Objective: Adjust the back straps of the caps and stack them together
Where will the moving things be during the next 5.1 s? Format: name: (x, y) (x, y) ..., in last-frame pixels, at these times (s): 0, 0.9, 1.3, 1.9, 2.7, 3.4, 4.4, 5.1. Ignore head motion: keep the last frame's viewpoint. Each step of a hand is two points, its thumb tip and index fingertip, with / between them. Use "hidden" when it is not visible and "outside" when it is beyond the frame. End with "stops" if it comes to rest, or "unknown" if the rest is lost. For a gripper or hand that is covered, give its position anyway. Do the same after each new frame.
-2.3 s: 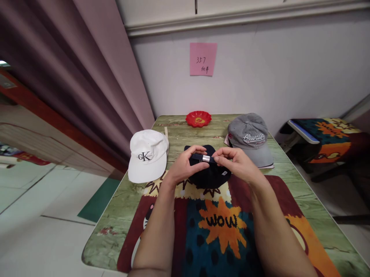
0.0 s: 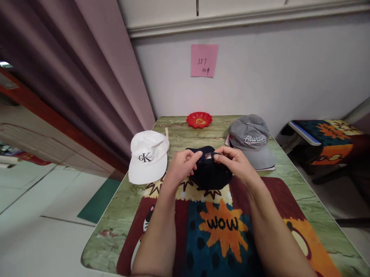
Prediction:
navy baseball cap: (210, 172) (212, 173) (211, 173) (210, 174) (207, 171) (210, 166) (213, 171) (198, 191)
left hand: (203, 153)/(197, 163) (208, 156)/(200, 158) (207, 155)/(198, 157) (207, 157)/(209, 156) (197, 159)/(199, 162) (188, 162)/(191, 156) (179, 151)/(203, 144) (144, 187)/(186, 164)
right hand: (214, 157)/(213, 159) (212, 157)/(214, 160) (212, 157)/(214, 161) (210, 159)/(212, 163) (232, 168)/(222, 158) (226, 157)/(221, 156) (231, 145)/(214, 148) (231, 207)/(230, 197)

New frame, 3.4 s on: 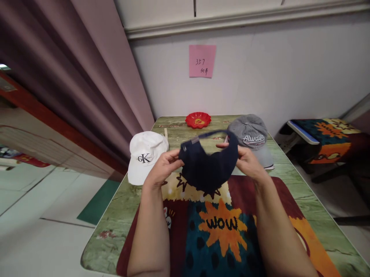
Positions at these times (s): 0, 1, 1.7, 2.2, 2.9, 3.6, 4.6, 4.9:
navy baseball cap: (209, 166) (212, 173) (195, 211) (169, 273) (280, 59) (253, 136) (253, 143) (253, 143)
left hand: (187, 162)/(190, 156) (177, 151)/(201, 144) (143, 188)/(184, 165) unknown
right hand: (224, 157)/(220, 156) (229, 145)/(213, 148) (229, 206)/(228, 196) (226, 234)/(218, 224) (277, 120)/(278, 118) (261, 160)/(267, 163) unknown

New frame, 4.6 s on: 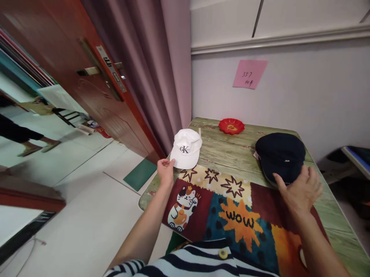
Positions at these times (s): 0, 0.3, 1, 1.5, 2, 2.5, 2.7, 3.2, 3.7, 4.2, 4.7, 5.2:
white CK cap: (186, 148) (186, 148) (203, 140) (244, 186) (239, 179) (243, 185) (242, 187) (239, 185) (232, 180) (231, 176) stops
left hand: (175, 158)/(169, 159) (187, 162)/(172, 154) (190, 144)/(188, 141) (218, 170)/(224, 171) (227, 162)/(224, 163) (241, 166)/(236, 161) (242, 166)/(238, 160) (239, 168)/(236, 162) (232, 162)/(226, 161) (231, 164)/(225, 165) stops

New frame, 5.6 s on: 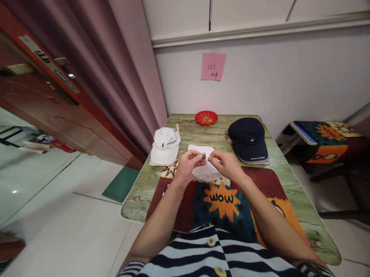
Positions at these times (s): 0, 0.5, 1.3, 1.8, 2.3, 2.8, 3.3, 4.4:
right hand: (209, 159)/(211, 163) (209, 159)/(211, 164) (213, 159)/(214, 163) (213, 159)/(212, 162) (211, 159)/(212, 163) (214, 156)/(211, 159) (208, 161)/(209, 165) (217, 152)/(212, 158)

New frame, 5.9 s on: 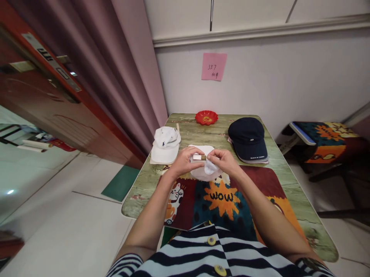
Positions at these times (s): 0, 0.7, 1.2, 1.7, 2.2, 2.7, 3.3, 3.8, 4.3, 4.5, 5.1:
white CK cap: (205, 165) (204, 165) (204, 165) (203, 165) (203, 169) (213, 166) (232, 120) (252, 133) (251, 135) stops
left hand: (205, 164)/(204, 156) (202, 160)/(201, 161) (196, 164)/(196, 160) (188, 161)/(191, 157) (178, 147)/(194, 145) (195, 161)/(199, 159) (198, 156)/(199, 160) (200, 168)/(199, 168) stops
right hand: (207, 157)/(208, 161) (205, 158)/(207, 162) (214, 166)/(212, 161) (220, 160)/(217, 159) (222, 151)/(217, 148) (232, 150)/(226, 145) (248, 140)/(248, 135) (265, 148)/(267, 147) unknown

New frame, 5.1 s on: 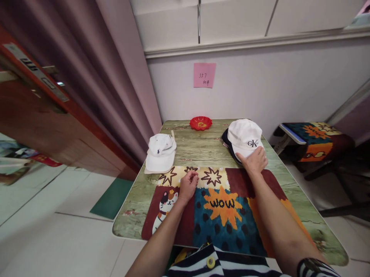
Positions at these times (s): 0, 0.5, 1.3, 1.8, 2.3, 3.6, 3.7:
white cap with small dark logo: (161, 152) (161, 152) (162, 148) (206, 168) (214, 165) (212, 170) (212, 171)
left hand: (197, 176)/(198, 176) (184, 164)/(182, 163) (155, 140)/(155, 140) (191, 164)/(190, 166) (197, 152)/(198, 152) (202, 161)/(200, 157) (203, 162)/(201, 158)
right hand: (239, 152)/(259, 145) (209, 158)/(211, 153) (205, 158)/(204, 156) (216, 147)/(215, 143) (228, 141)/(219, 140) (218, 154)/(219, 155) (216, 156)/(216, 156)

